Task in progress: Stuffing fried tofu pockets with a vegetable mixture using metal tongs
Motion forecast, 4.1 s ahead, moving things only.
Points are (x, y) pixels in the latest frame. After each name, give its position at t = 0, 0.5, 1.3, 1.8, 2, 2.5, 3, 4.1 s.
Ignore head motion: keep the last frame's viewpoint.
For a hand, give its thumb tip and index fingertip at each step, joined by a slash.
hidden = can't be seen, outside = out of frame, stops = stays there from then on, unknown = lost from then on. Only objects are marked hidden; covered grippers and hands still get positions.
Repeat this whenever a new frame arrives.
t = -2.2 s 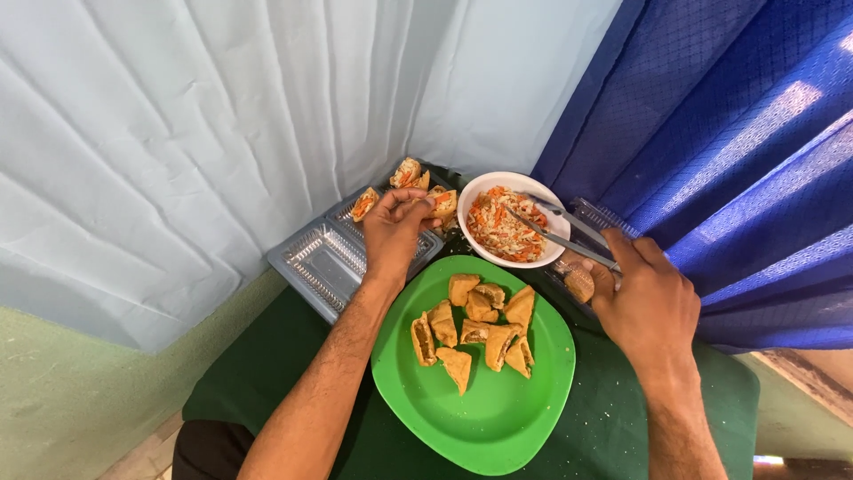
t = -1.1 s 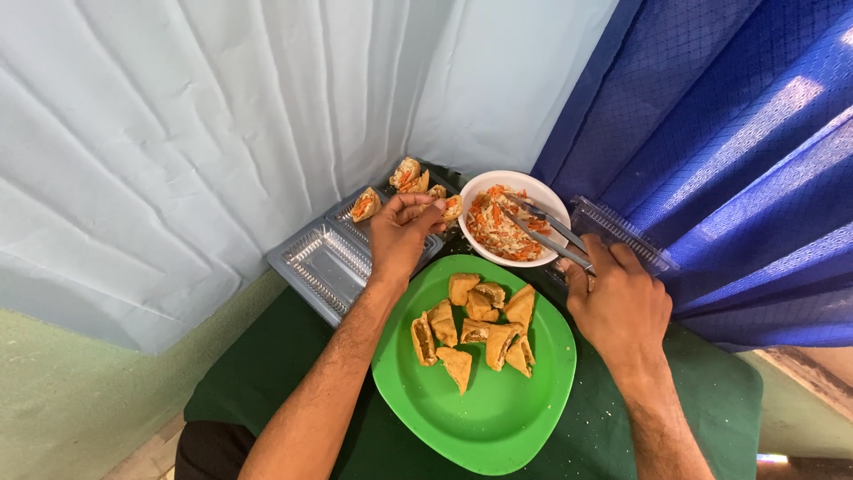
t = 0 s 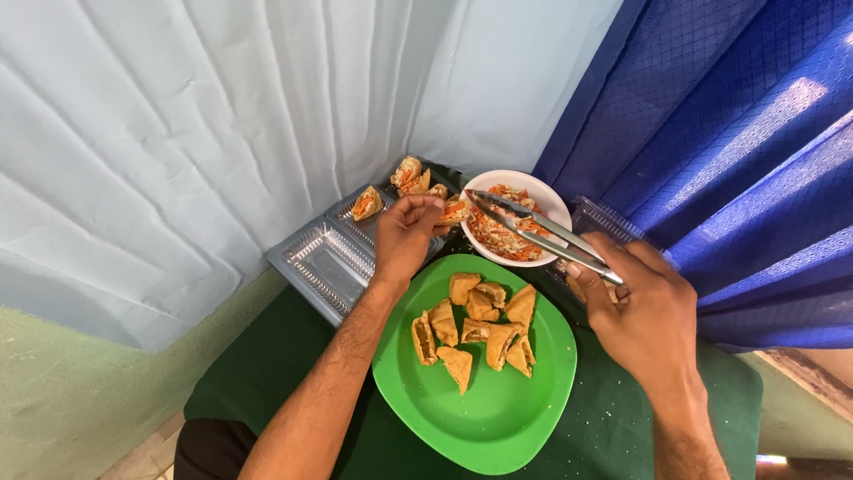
metal tongs: (540, 231) (536, 234) (521, 279) (499, 227) (487, 232) (552, 257) (489, 313) (575, 213)
stuffed fried tofu pocket: (452, 212) (451, 215) (428, 192) (396, 178) (386, 186) (369, 228) (374, 230) (447, 200)
left hand: (441, 202)/(441, 200) (439, 203)/(439, 201) (411, 192)/(413, 188) (377, 181)/(373, 178) (371, 192)/(364, 185) (379, 246)/(358, 222) (378, 248)/(360, 224) (453, 220)/(439, 188)
right hand: (575, 267)/(587, 233) (569, 271)/(579, 234) (559, 310)/(565, 275) (533, 264)/(539, 223) (523, 273)/(527, 234) (582, 304)/(598, 268) (513, 333)/(532, 320) (608, 245)/(619, 230)

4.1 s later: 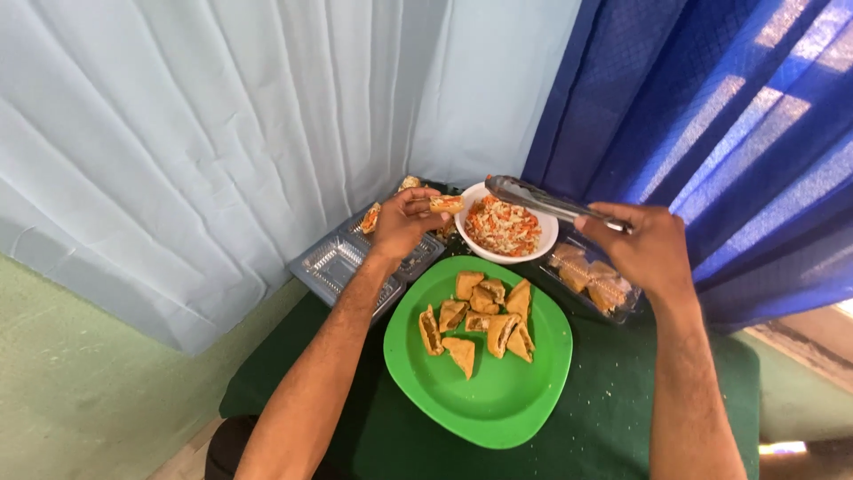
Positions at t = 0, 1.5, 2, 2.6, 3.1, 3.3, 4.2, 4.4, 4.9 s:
metal tongs: (553, 204) (515, 213) (513, 214) (508, 212) (527, 208) (526, 207) (485, 219) (489, 219) (493, 209)
left hand: (451, 220)/(438, 195) (462, 221)/(455, 198) (460, 224)/(457, 199) (455, 207)/(461, 197) (440, 205)/(448, 197) (438, 207)/(443, 197) (429, 202)/(433, 190) stops
right hand: (582, 228)/(592, 216) (559, 246)/(558, 207) (560, 244)/(559, 210) (561, 243)/(554, 210) (576, 241)/(576, 203) (577, 241)/(575, 202) (504, 263)/(514, 216) (510, 266)/(516, 215) (524, 250)/(522, 221)

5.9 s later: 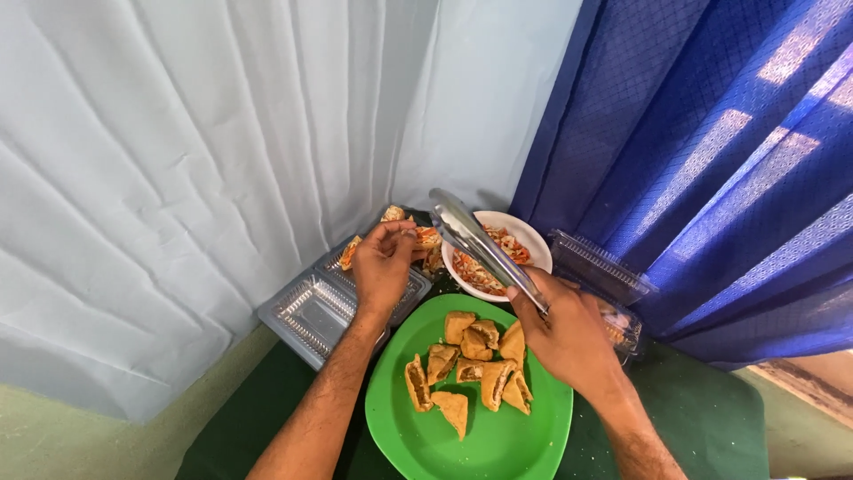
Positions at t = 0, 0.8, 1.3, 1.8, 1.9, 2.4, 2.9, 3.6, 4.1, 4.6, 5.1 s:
metal tongs: (485, 251) (482, 257) (475, 261) (480, 253) (477, 261) (476, 259) (533, 255) (506, 277) (518, 285) stops
stuffed fried tofu pocket: (426, 237) (422, 239) (420, 243) (426, 239) (426, 242) (425, 244) (430, 237) (428, 232) (434, 233) (405, 247) (371, 261)
left hand: (410, 238)/(414, 228) (405, 236)/(408, 226) (411, 235)/(416, 228) (410, 236)/(413, 226) (411, 236)/(416, 226) (415, 238)/(419, 229) (410, 233)/(412, 225) (438, 247)/(419, 225) (447, 250)/(423, 225) (418, 270)/(401, 243) (341, 275)/(337, 267)
right hand: (520, 298)/(513, 276) (511, 302)/(504, 292) (508, 303)/(512, 308) (509, 296)/(516, 304) (508, 306)/(515, 313) (510, 303)/(515, 311) (554, 296)/(556, 300) (526, 309)/(540, 271) (496, 276)/(497, 251) (423, 239)/(428, 235) (392, 255)/(393, 245)

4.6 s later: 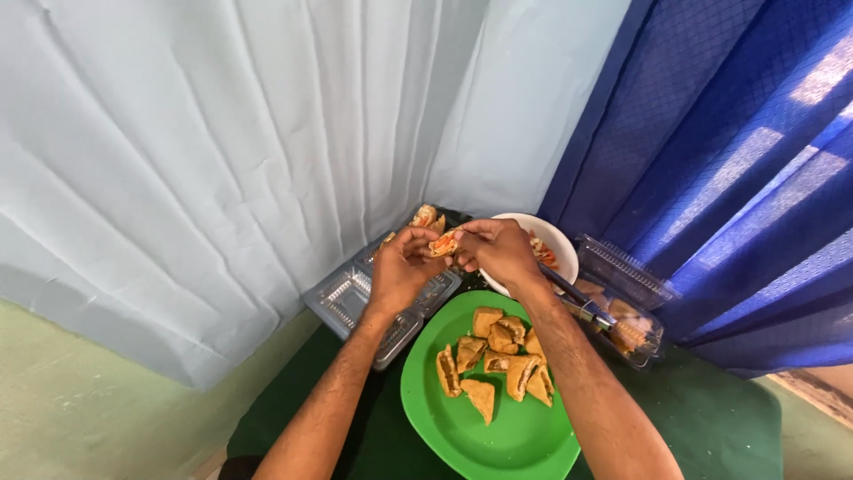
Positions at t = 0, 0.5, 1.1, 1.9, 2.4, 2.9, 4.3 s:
metal tongs: (565, 289) (565, 289) (565, 289) (565, 289) (552, 272) (542, 273) (539, 273)
stuffed fried tofu pocket: (444, 244) (409, 256) (399, 262) (410, 255) stops
left hand: (452, 265)/(438, 240) (382, 267)/(378, 260) (384, 268)/(382, 263) (484, 311)/(484, 307) (490, 340)/(488, 333) (512, 394)/(509, 386) (520, 341)/(512, 332)
right hand: (458, 237)/(462, 233) (426, 251)/(427, 241) (410, 244)/(417, 244) (573, 259)/(583, 243) (562, 304)/(573, 268) (552, 306)/(565, 270) (553, 312)/(557, 268)

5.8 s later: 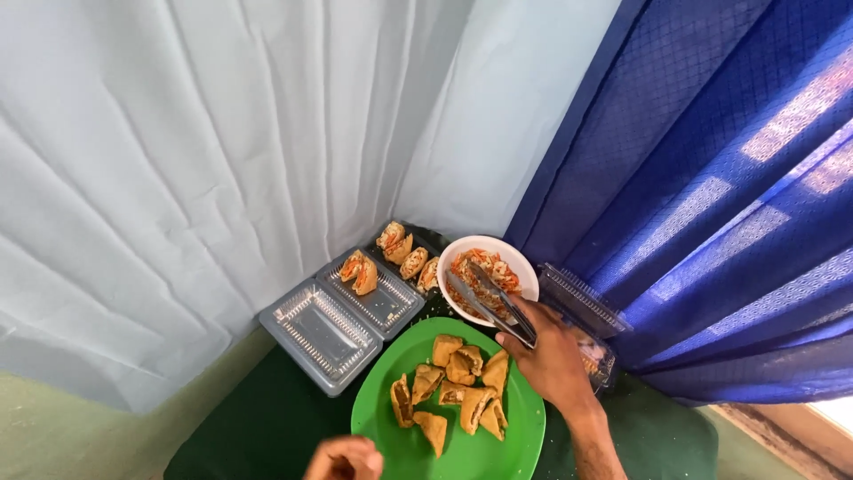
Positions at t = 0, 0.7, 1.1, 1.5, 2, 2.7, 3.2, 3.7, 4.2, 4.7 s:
metal tongs: (492, 303) (495, 295) (494, 297) (491, 295) (490, 299) (533, 350) stops
left hand: (373, 462)/(363, 449) (446, 297)/(437, 300) (439, 288)/(439, 286) (434, 294)/(419, 313) (436, 291)/(433, 285) (477, 305)/(498, 272) (452, 274)/(458, 252) (451, 295)/(458, 261) (452, 306)/(456, 273) (455, 296)/(459, 268)
right hand: (504, 340)/(512, 297) (509, 327)/(516, 296) (506, 328)/(517, 299) (502, 327)/(513, 301) (492, 324)/(511, 294) (495, 244)/(439, 230) (440, 236)/(428, 246) (448, 247)/(442, 249) (446, 254)/(440, 254) (435, 258)/(430, 257)

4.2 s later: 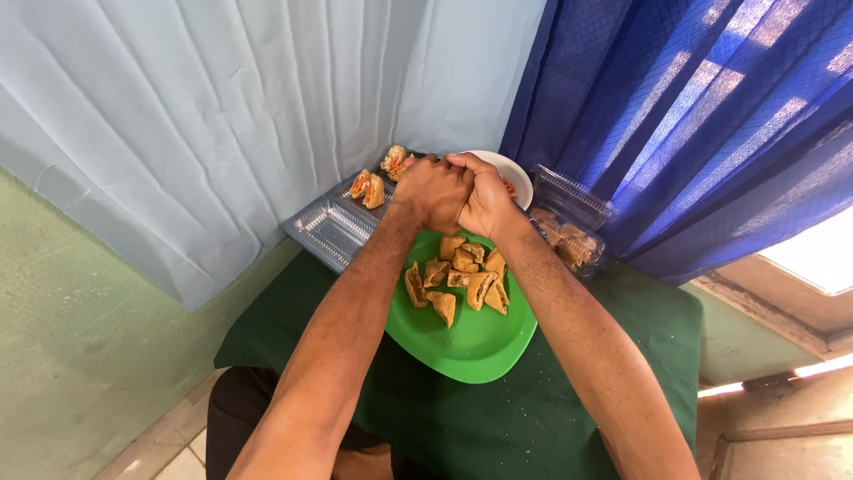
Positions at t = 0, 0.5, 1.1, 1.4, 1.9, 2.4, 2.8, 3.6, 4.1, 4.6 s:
left hand: (454, 216)/(457, 185) (456, 207)/(458, 179) (472, 184)/(501, 166) (474, 186)/(504, 161) (473, 132)/(484, 112) (498, 150)/(495, 106) (455, 139)/(449, 117) (418, 133)/(429, 121) (478, 137)/(465, 90) (415, 174)/(419, 169)
right hand: (445, 152)/(440, 157) (434, 147)/(430, 153) (432, 179)/(439, 162) (437, 167)/(443, 163) (453, 149)/(452, 109) (526, 111)/(465, 112) (502, 113)/(466, 102) (464, 110)/(455, 88) (451, 150)/(452, 137) (434, 146)/(427, 141)

